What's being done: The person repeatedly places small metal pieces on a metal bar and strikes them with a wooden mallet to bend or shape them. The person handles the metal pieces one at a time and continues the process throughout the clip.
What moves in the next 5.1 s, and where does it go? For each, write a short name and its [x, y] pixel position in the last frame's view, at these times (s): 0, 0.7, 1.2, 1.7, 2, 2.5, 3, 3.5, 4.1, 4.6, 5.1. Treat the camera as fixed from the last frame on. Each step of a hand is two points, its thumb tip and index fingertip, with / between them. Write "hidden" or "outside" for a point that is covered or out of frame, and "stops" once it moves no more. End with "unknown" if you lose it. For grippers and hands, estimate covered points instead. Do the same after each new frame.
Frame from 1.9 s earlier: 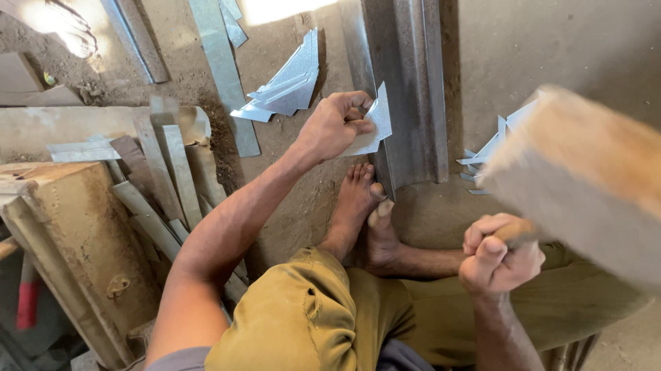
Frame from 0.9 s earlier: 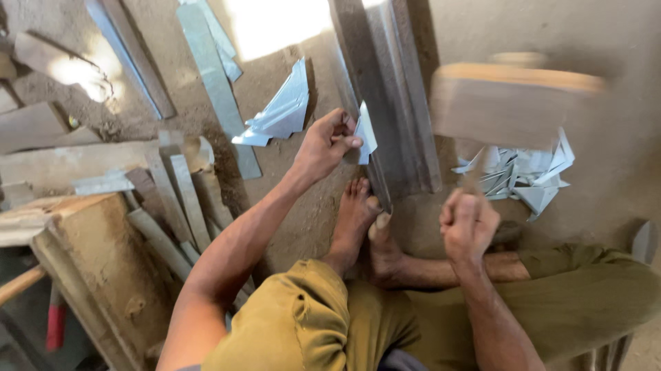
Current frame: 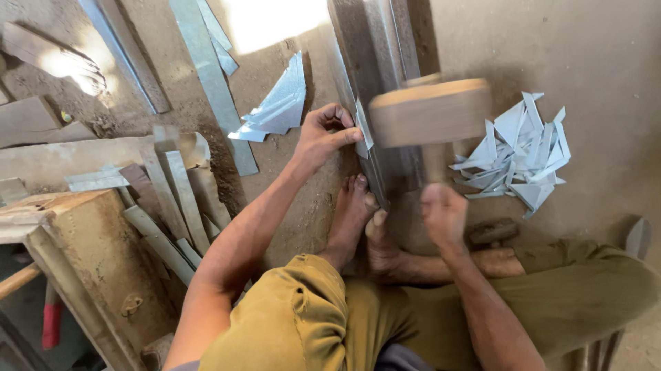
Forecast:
wooden mallet: [431, 115] [507, 117] [545, 120] [501, 119] [489, 140] [470, 155] [475, 149] [442, 138] [525, 101] [612, 131] [521, 130]
triangular sheet metal piece: [362, 130] [414, 102] [413, 105] [410, 106] [412, 107] [404, 208] [358, 115] stops
left hand: [364, 133]/[350, 128] [392, 97]/[393, 86] [405, 92]/[391, 74] [393, 89]/[388, 82] [398, 86]/[400, 85] [396, 212]/[393, 204] [342, 114]/[349, 115] [339, 110]/[346, 111] [340, 109]/[347, 111] [342, 109]/[348, 111] [343, 106]/[354, 107]
right hand: [464, 187]/[440, 197] [486, 206]/[484, 197] [470, 199]/[468, 187] [461, 204]/[463, 188] [471, 215]/[490, 201] [423, 217]/[414, 216] [470, 205]/[486, 192] [442, 207]/[444, 210] [478, 192]/[466, 201] [507, 211]/[479, 206] [442, 192]/[441, 194]

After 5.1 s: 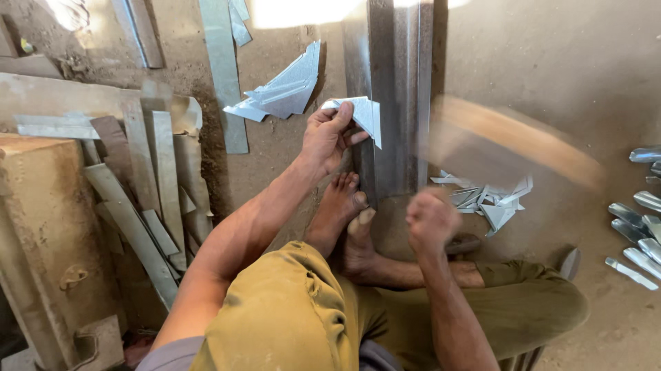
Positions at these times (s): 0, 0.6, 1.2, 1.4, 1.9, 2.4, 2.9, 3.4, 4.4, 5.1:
wooden mallet: [511, 155] [604, 303] [616, 150] [498, 118] [507, 142] [470, 126] [487, 150] [492, 139] [436, 154] [499, 163]
triangular sheet metal piece: [364, 114] [369, 118] [367, 116] [367, 115] [414, 111] [418, 124] [417, 124] [417, 122] hidden hidden
triangular sheet metal piece: hidden hidden hidden hidden hidden hidden hidden hidden [318, 110] [366, 144]
left hand: [348, 104]/[358, 107] [369, 120]/[352, 95] [371, 122]/[348, 100] [370, 121]/[351, 99] [394, 118]/[396, 102] [394, 153]/[401, 143] [392, 150]/[398, 142] [393, 151]/[397, 143] [310, 123]/[314, 108] [363, 147]/[365, 130]
right hand: [432, 201]/[428, 203] [537, 276]/[493, 244] [477, 192]/[440, 199] [461, 189]/[433, 200] [456, 199]/[443, 198] [459, 198]/[458, 184] [455, 199]/[462, 189] [456, 198]/[461, 188] [423, 226]/[426, 214] [446, 232]/[439, 224]

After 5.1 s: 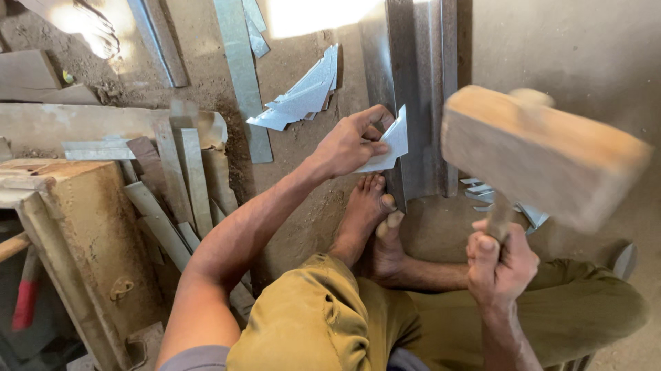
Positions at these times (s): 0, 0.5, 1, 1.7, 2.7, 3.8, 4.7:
wooden mallet: [539, 157] [498, 126] [506, 134] [459, 127] [485, 118] [532, 128] [494, 164]
triangular sheet metal piece: [390, 144] [392, 142] [389, 141] [389, 138] [390, 136] [438, 114] hidden
left hand: [387, 148]/[388, 130] [387, 145]/[388, 129] [386, 143]/[387, 128] [384, 144]/[380, 129] [393, 143]/[379, 145] [430, 98]/[421, 91] [423, 231]/[432, 217]
right hand: [482, 233]/[473, 224] [481, 212]/[477, 221] [474, 219]/[471, 222] [460, 211]/[452, 224] [463, 200]/[445, 217] [485, 212]/[473, 213] [454, 233]/[457, 217]

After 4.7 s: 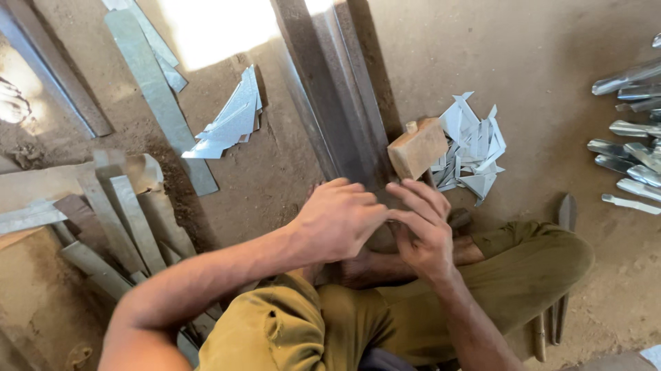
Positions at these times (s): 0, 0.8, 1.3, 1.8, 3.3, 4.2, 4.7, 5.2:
wooden mallet: [418, 149] [456, 152] [378, 142] [513, 136] [537, 115] [545, 108] [409, 86] [451, 104]
triangular sheet metal piece: hidden [313, 126] [310, 122] [314, 123] [316, 123] [316, 123] [317, 121] [377, 106]
left hand: [367, 226]/[371, 211] [298, 124]/[296, 126] [301, 123]/[297, 123] [300, 122]/[297, 123] [304, 119]/[299, 120] [323, 129]/[300, 112] [323, 129]/[301, 112] [352, 124]/[356, 108]
right hand: [400, 221]/[396, 206] [433, 212]/[434, 204] [400, 202]/[410, 202] [438, 208]/[435, 201] [426, 178]/[407, 186] [438, 183]/[412, 196] [403, 171]/[391, 188] [427, 177]/[418, 177]

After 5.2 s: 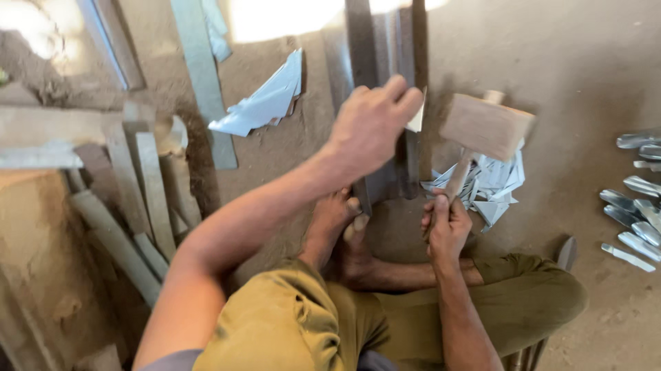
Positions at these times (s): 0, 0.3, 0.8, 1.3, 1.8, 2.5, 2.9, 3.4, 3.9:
wooden mallet: [486, 128] [518, 122] [465, 126] [453, 123] [537, 168] [438, 150] [432, 141] [528, 218] [470, 128]
triangular sheet metal piece: [416, 115] [411, 117] [405, 126] [405, 123] [448, 155] hidden hidden hidden hidden
triangular sheet metal piece: hidden hidden hidden hidden hidden [340, 124] [354, 147] stops
left hand: [387, 128]/[395, 113] [391, 148]/[396, 135] [381, 153]/[386, 139] [382, 152]/[388, 138] [398, 168]/[422, 156] [326, 130]/[329, 125] [355, 145]/[354, 131] stops
right hand: [445, 194]/[435, 192] [457, 197]/[456, 182] [443, 202]/[443, 190] [443, 198]/[450, 185] [472, 224]/[473, 209] [421, 226]/[425, 207] [424, 218]/[426, 206] [446, 238]/[439, 220] [446, 215]/[441, 214]

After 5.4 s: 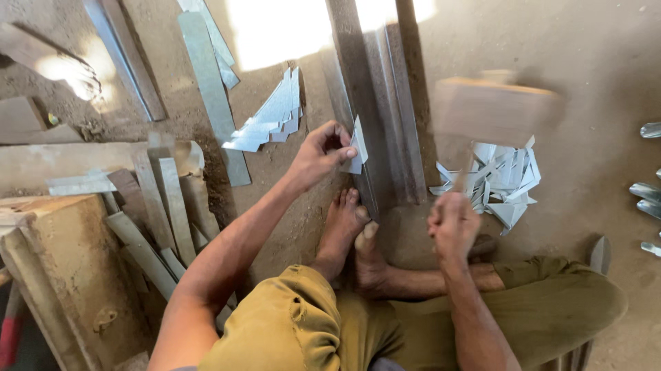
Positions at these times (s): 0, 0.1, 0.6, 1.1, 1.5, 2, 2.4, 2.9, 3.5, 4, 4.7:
wooden mallet: [496, 113] [590, 140] [451, 124] [510, 125] [510, 139] [480, 133] [446, 168] [444, 168] [449, 168] [460, 147] [571, 207]
triangular sheet metal piece: [356, 147] [359, 145] [357, 144] [397, 128] [400, 128] [401, 128] [393, 153] [382, 191] [352, 133] stops
left hand: [355, 150]/[344, 144] [356, 149]/[344, 144] [361, 150]/[350, 154] [387, 101]/[385, 99] [393, 107]/[384, 96] [389, 106]/[385, 99] [397, 146]/[403, 142] [378, 181]/[370, 177] [341, 132]/[338, 131] stops
right hand: [457, 202]/[437, 209] [485, 212]/[453, 214] [436, 203]/[425, 213] [475, 212]/[470, 204] [454, 213]/[456, 200] [450, 216]/[452, 207] [449, 234]/[471, 214] [425, 213]/[439, 195] [438, 227]/[439, 224] [439, 205]/[446, 210] [448, 217]/[437, 211]

